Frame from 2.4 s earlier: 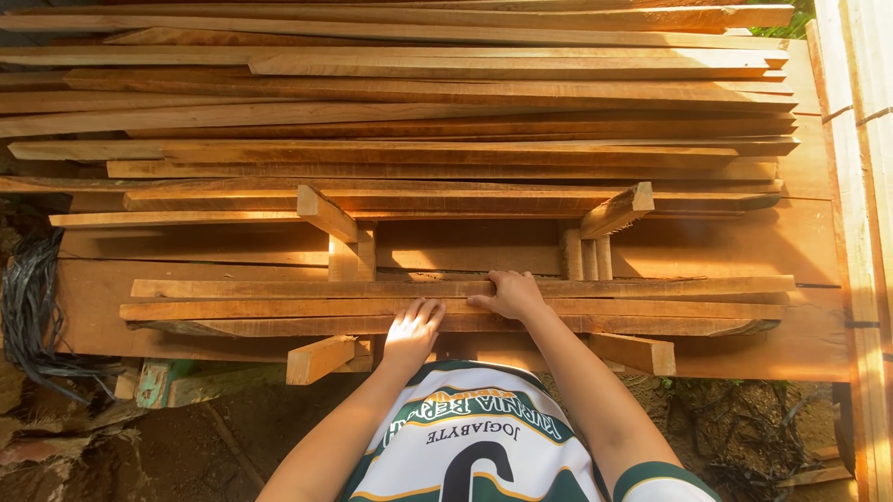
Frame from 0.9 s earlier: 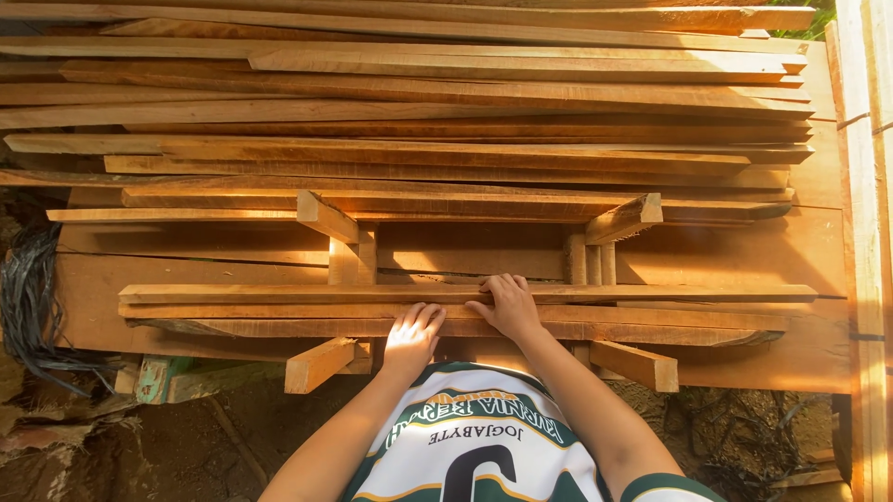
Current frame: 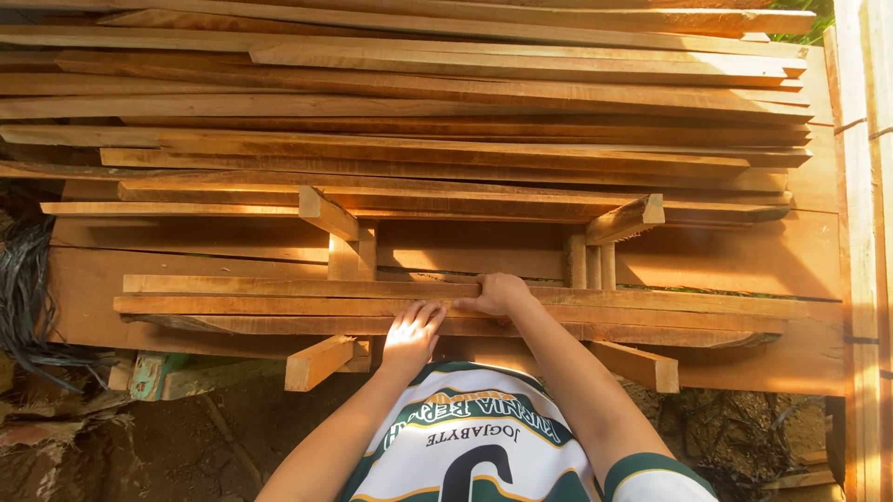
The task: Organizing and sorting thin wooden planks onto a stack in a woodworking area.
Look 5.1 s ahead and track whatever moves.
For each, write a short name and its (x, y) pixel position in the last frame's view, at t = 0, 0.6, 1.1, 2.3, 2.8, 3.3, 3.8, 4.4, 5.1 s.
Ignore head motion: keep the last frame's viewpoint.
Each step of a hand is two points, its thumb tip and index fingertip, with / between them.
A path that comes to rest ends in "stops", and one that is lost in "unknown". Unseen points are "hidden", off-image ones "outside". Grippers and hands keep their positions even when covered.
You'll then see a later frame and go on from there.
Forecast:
thin plank with slanted end: (455, 204) (455, 204) (455, 204) (455, 204) (455, 204) (455, 204) (455, 204) (443, 201) (469, 226)
left hand: (436, 337)/(445, 310) (436, 339)/(446, 310) (436, 339)/(445, 311) (437, 339)/(446, 311) (438, 338)/(447, 310) (437, 338)/(447, 309) (453, 327)/(447, 302) (407, 212)/(400, 189) (455, 246)/(427, 224)
right hand: (456, 302)/(480, 290) (455, 307)/(483, 291) (454, 303)/(482, 289) (457, 303)/(482, 292) (457, 301)/(483, 291) (456, 300)/(482, 291) (471, 258)/(486, 237) (500, 207)/(506, 197) (515, 234)/(525, 213)

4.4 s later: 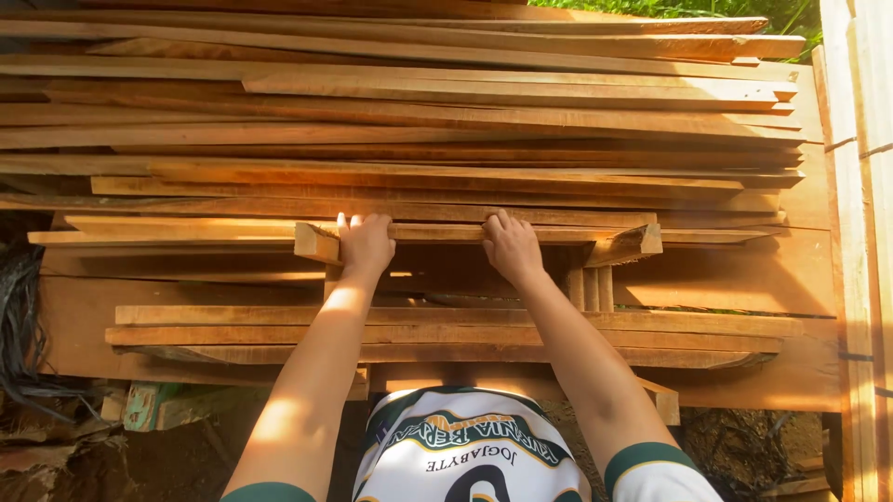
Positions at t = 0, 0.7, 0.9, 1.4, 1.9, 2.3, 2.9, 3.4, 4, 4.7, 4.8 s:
light wooden plank with square ends: (458, 317) (458, 317) (458, 317) (458, 317) (458, 317) (458, 317) (458, 317) (445, 299) (458, 296) stops
orange-brown wooden plank: (444, 335) (444, 335) (444, 335) (444, 335) (444, 335) (444, 335) (444, 335) (439, 310) (447, 316) stops
tapered plank with bark edges: (446, 353) (446, 353) (446, 353) (446, 353) (446, 353) (446, 353) (446, 353) (441, 325) (448, 326) stops
thin plank with slanted end: (430, 231) (454, 287) (460, 280) (453, 284) (453, 307) (453, 307) (453, 304) (486, 278) (439, 341) (443, 346) (448, 349)
left hand: (393, 240)/(386, 216) (441, 304)/(412, 276) (434, 301)/(421, 275) (431, 297)/(422, 276) (435, 329)/(418, 296) (436, 377)/(421, 314) (428, 367)/(421, 307) (436, 341)/(401, 292) (433, 348)/(419, 320) (426, 358)/(417, 346) (428, 362)/(418, 349)
right hand: (489, 236)/(495, 226) (503, 291)/(514, 268) (492, 295)/(498, 271) (484, 294)/(493, 277) (479, 310)/(491, 301) (476, 312)/(490, 302) (478, 309)/(495, 293) (482, 289)/(501, 270) (486, 348)/(506, 325) (487, 361)/(500, 345) (484, 365)/(498, 347)

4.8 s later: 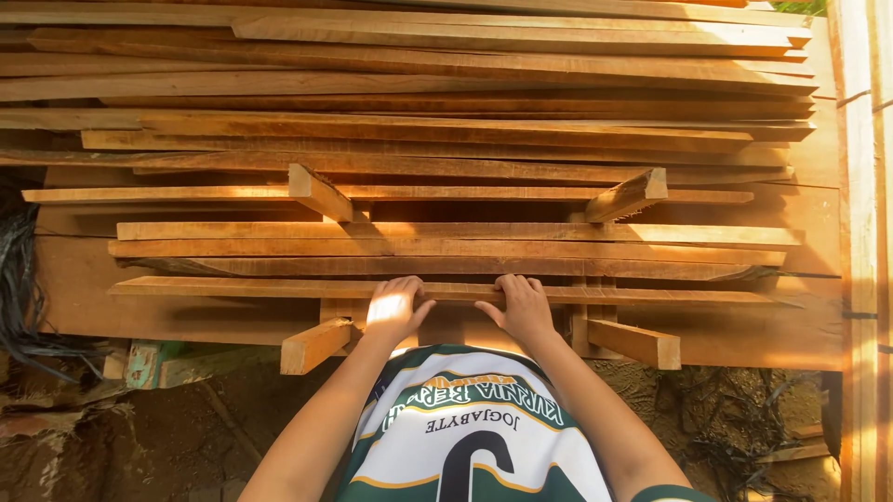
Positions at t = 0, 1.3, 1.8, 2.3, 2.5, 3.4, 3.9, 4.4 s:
light wooden plank with square ends: (458, 230) (458, 230) (458, 230) (458, 230) (458, 230) (458, 230) (458, 230) (452, 261)
orange-brown wooden plank: (446, 248) (446, 248) (446, 248) (446, 248) (446, 248) (446, 248) (446, 248) (443, 279)
tapered plank with bark edges: (448, 265) (446, 264) (447, 292) (443, 287) (443, 289) (444, 293) (426, 245) (436, 247)
thin plank with slanted end: (446, 290) (453, 307) stops
left hand: (427, 306)/(417, 294) (431, 300)/(409, 260) (429, 309)/(412, 282) (435, 307)/(416, 275) (436, 309)/(419, 280) (442, 321)/(418, 286) (440, 310)/(435, 276) (442, 315)/(423, 276)
right hand: (483, 306)/(496, 287) (482, 280)/(497, 256) (483, 289)/(498, 281) (475, 295)/(497, 286) (471, 300)/(486, 278) (467, 307)/(491, 291) (475, 270)/(486, 244) (466, 275)/(490, 261)

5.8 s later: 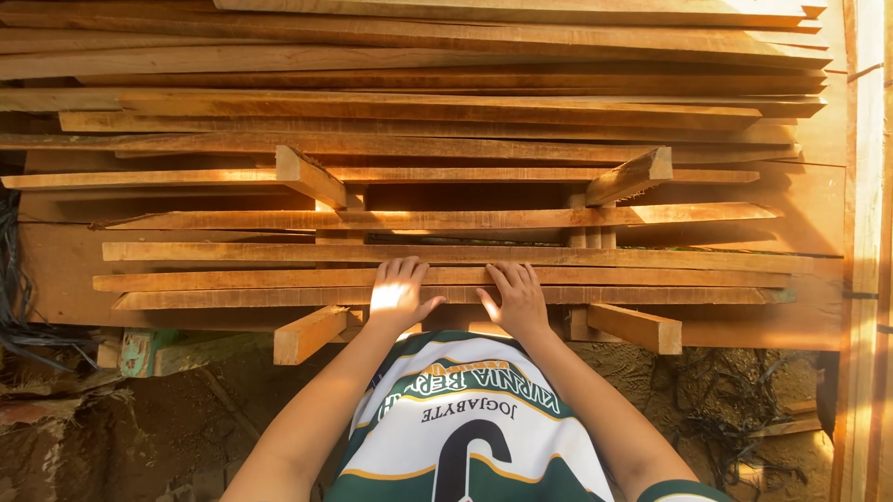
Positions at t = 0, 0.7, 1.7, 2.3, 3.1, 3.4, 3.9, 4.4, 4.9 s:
light wooden plank with square ends: (455, 254) (455, 254) (455, 254) (465, 254) (459, 271) (457, 270) (455, 283) stops
orange-brown wooden plank: (441, 276) (441, 274) (431, 250) (460, 227) (447, 217) (447, 217) (447, 217) (455, 229) (456, 256)
left hand: (441, 304)/(425, 269) (443, 290)/(423, 265) (428, 262)/(423, 233) (455, 253)/(455, 242) (458, 284)/(451, 265) (455, 296)/(433, 267) (440, 315)/(432, 269) (435, 314)/(431, 267) (432, 316)/(420, 252)
right hand: (478, 293)/(488, 269) (474, 279)/(488, 260) (491, 263)/(493, 241) (492, 232)/(491, 214) (492, 275)/(503, 263) (488, 276)/(504, 266) (481, 291)/(501, 275) (474, 241)/(471, 217) (469, 267)/(471, 247)

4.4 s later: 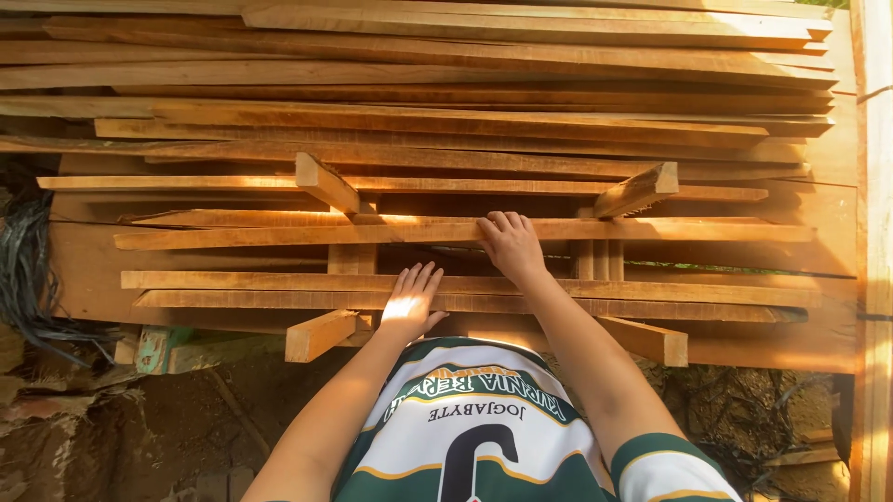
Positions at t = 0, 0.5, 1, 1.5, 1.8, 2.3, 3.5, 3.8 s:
orange-brown wooden plank: (463, 231) (463, 259) (463, 267) (460, 267) (460, 256) stops
tapered plank with bark edges: (444, 220) (444, 220) (444, 220) (444, 220) (454, 212) (453, 237) (454, 241) (460, 245)
left hand: (442, 316)/(439, 269) (439, 317)/(428, 254) (436, 318)/(432, 252) stops
right hand: (482, 244)/(479, 220) (476, 269)/(478, 249) (467, 273)/(484, 263) (460, 273)/(486, 266) (470, 236)/(484, 216) (479, 252)/(485, 236) (463, 249)/(478, 239) (454, 252)/(481, 244)

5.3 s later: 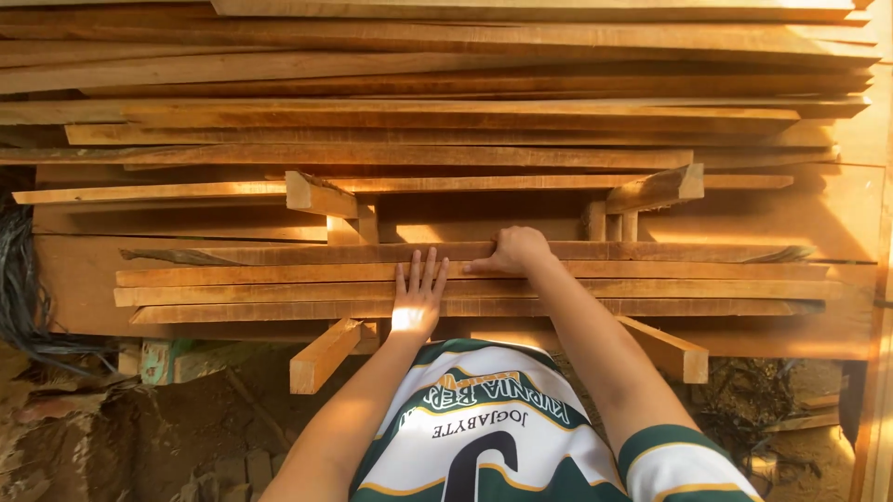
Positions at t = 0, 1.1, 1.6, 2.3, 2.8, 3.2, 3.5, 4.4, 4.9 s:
tapered plank with bark edges: (466, 254) (459, 244) (459, 244) (459, 244) (459, 241) (468, 231) stops
left hand: (436, 304)/(446, 260) (444, 312)/(452, 238) (437, 311)/(448, 237) (438, 310)/(451, 240) (458, 248)/(440, 226) (454, 219)/(441, 225) (482, 166)/(462, 180) outside outside
right hand: (468, 272)/(498, 251) (469, 293)/(485, 233) (477, 320)/(481, 240) (479, 313)/(474, 243) (508, 238)/(530, 233) (509, 224)/(525, 221) (527, 106)/(538, 86) outside outside

